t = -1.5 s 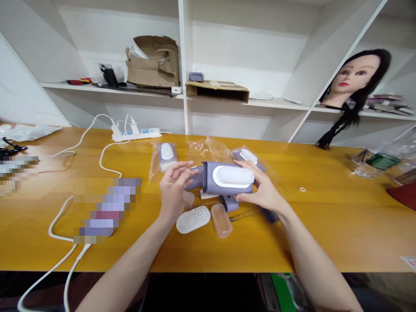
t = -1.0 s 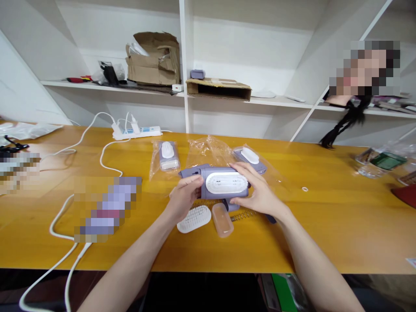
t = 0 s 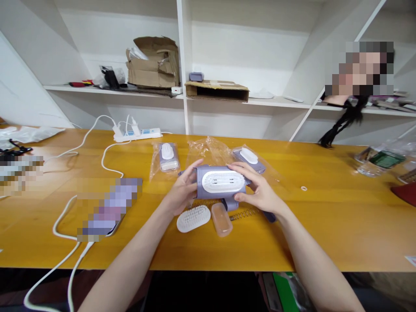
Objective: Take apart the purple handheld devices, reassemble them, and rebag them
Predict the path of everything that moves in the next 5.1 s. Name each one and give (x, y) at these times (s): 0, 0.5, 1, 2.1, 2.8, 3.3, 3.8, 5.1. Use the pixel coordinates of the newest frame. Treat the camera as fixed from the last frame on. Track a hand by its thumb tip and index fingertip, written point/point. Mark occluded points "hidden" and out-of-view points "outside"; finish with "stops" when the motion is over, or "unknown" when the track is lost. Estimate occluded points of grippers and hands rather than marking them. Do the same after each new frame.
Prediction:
purple hollow device shell: (220, 183) (215, 193) (216, 196) (222, 188) (217, 189) (216, 195) (217, 196) (173, 163)
white oval brush pad: (223, 181) (221, 190) (222, 192) (233, 176) (221, 182) (220, 190) (223, 192) (249, 164)
left hand: (206, 183)/(202, 160) (210, 191)/(212, 170) (211, 193)/(214, 175) (215, 191)/(221, 175) (210, 191)/(214, 170) (211, 192)/(215, 175) (212, 190)/(215, 175) (169, 164)/(168, 157)
right hand: (233, 198)/(228, 167) (229, 207)/(221, 173) (230, 210)/(219, 175) (247, 199)/(224, 170) (230, 206)/(220, 171) (228, 213)/(220, 175) (228, 217)/(219, 177) (251, 166)/(253, 168)

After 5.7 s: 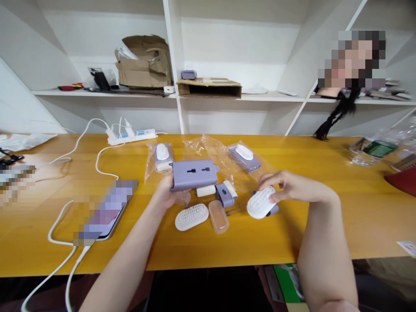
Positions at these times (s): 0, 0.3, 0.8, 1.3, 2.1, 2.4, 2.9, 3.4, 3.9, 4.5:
purple hollow device shell: (194, 174) (197, 177) (199, 178) (205, 183) (190, 152) (187, 157) (193, 160) stops
white oval brush pad: (261, 203) (288, 192) (285, 205) (285, 201) stops
crumpled clear plastic bag: (203, 148) (203, 148) (203, 148) (203, 148) (203, 148) (203, 148) (209, 151) (219, 154) stops
right hand: (268, 199)/(262, 195) (295, 192)/(295, 191) (294, 205)/(293, 207) (219, 195)/(211, 158) (197, 160)/(196, 144) (194, 162)/(192, 145) (213, 151)/(206, 144) (287, 188)/(290, 191) (263, 173)/(256, 165) (247, 167)/(253, 155)

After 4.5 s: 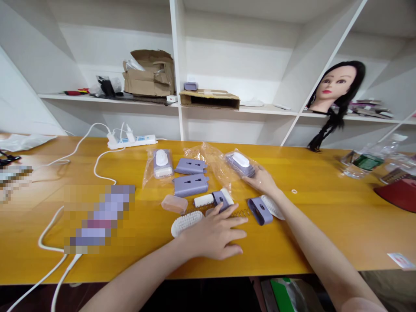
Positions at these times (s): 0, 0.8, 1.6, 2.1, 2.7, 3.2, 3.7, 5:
purple handheld device with white brush: (242, 165) hidden (251, 167) (322, 143) (302, 147) (293, 148) (258, 157) (212, 188)
long clear plastic bag: (251, 172) hidden (194, 163) (222, 163) (249, 164) (258, 178) (264, 178) (264, 178)
translucent plastic cap: hidden hidden (217, 167) (288, 126) (270, 135) (262, 139) (228, 153) (182, 184)
left hand: (242, 252)/(246, 239) (207, 179)/(213, 173) (166, 165)/(171, 163) unknown

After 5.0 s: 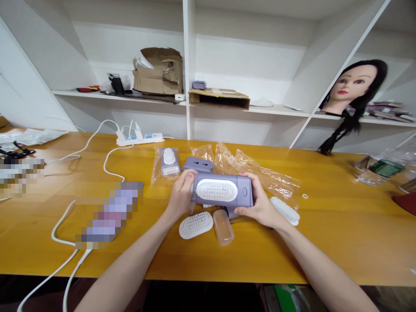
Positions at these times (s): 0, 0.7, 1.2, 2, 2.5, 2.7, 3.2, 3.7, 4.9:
purple handheld device with white brush: (222, 190) (241, 172) (247, 166) (248, 166) (246, 168) (247, 167) (223, 186) (221, 192) (229, 176)
translucent plastic cap: (191, 185) (175, 179) (197, 184) (198, 204) (171, 216) (174, 211) (169, 211) stops
small white roller: hidden (212, 163) (221, 155) (221, 154) (219, 157) (220, 156) (195, 175) (191, 180) (201, 153)
left hand: (191, 173)/(198, 176) (180, 167)/(179, 168) (195, 181)/(195, 172) (184, 205)/(184, 208) (161, 221)/(173, 217) (167, 215)/(177, 210) (200, 170)/(204, 173) (192, 181)/(197, 173) (195, 176)/(207, 168)
right hand: (232, 210)/(239, 176) (252, 190)/(259, 164) (259, 182)/(265, 160) (259, 182)/(265, 160) (258, 182)/(263, 160) (258, 182)/(264, 161) (238, 201)/(242, 172) (241, 197)/(235, 187) (247, 196)/(255, 183)

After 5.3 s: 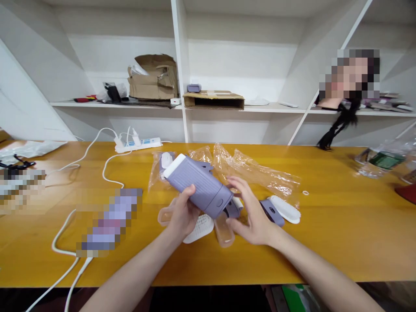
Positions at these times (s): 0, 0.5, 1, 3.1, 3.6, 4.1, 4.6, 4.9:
purple handheld device with white brush: (198, 185) (209, 184) (204, 177) (199, 171) (195, 172) (198, 177) (194, 177) (200, 178)
small white roller: (174, 166) (186, 166) (186, 157) (174, 150) (168, 152) (177, 158) (171, 157) (180, 159)
left hand: (195, 182)/(198, 180) (212, 190)/(203, 177) (205, 180)/(199, 173) (206, 173)/(199, 165) (203, 177)/(196, 164) (206, 181)/(205, 170) (201, 178)/(201, 168) (205, 178)/(210, 174)
right hand: (227, 216)/(226, 183) (225, 212)/(228, 198) (219, 202)/(217, 189) (216, 192)/(218, 187) (205, 203)/(212, 173) (204, 209)/(213, 180) (202, 206)/(211, 183) (204, 197)/(214, 181)

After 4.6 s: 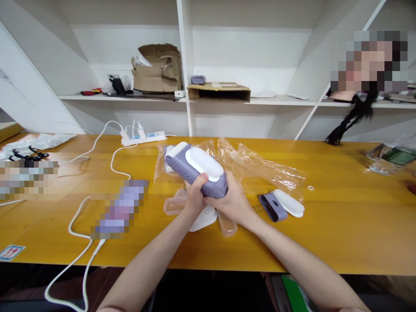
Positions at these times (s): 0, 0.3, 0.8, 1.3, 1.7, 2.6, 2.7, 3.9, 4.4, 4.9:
purple handheld device with white brush: (198, 170) (204, 171) (212, 170) (223, 178) (216, 174) (214, 175) (215, 175) (204, 174) (214, 176) (211, 176)
small white roller: (176, 150) (184, 151) (213, 144) (245, 169) (250, 170) (253, 197) (254, 197) (252, 193) stops
left hand: (205, 171)/(205, 162) (209, 171)/(214, 168) (222, 182)/(216, 159) (222, 186)/(223, 161) (222, 185)/(217, 158) (219, 184)/(212, 158) (219, 185)/(213, 158) (202, 171)/(208, 169) (207, 173)/(212, 168) (201, 168)/(212, 170)
right hand: (206, 198)/(216, 176) (209, 189)/(218, 174) (238, 171)/(239, 157) (241, 167)/(241, 163) (250, 160)/(252, 160) (250, 189)/(255, 191) (250, 185)/(255, 188) (218, 191)/(217, 182) (216, 201)/(214, 195) (213, 200)/(212, 194)

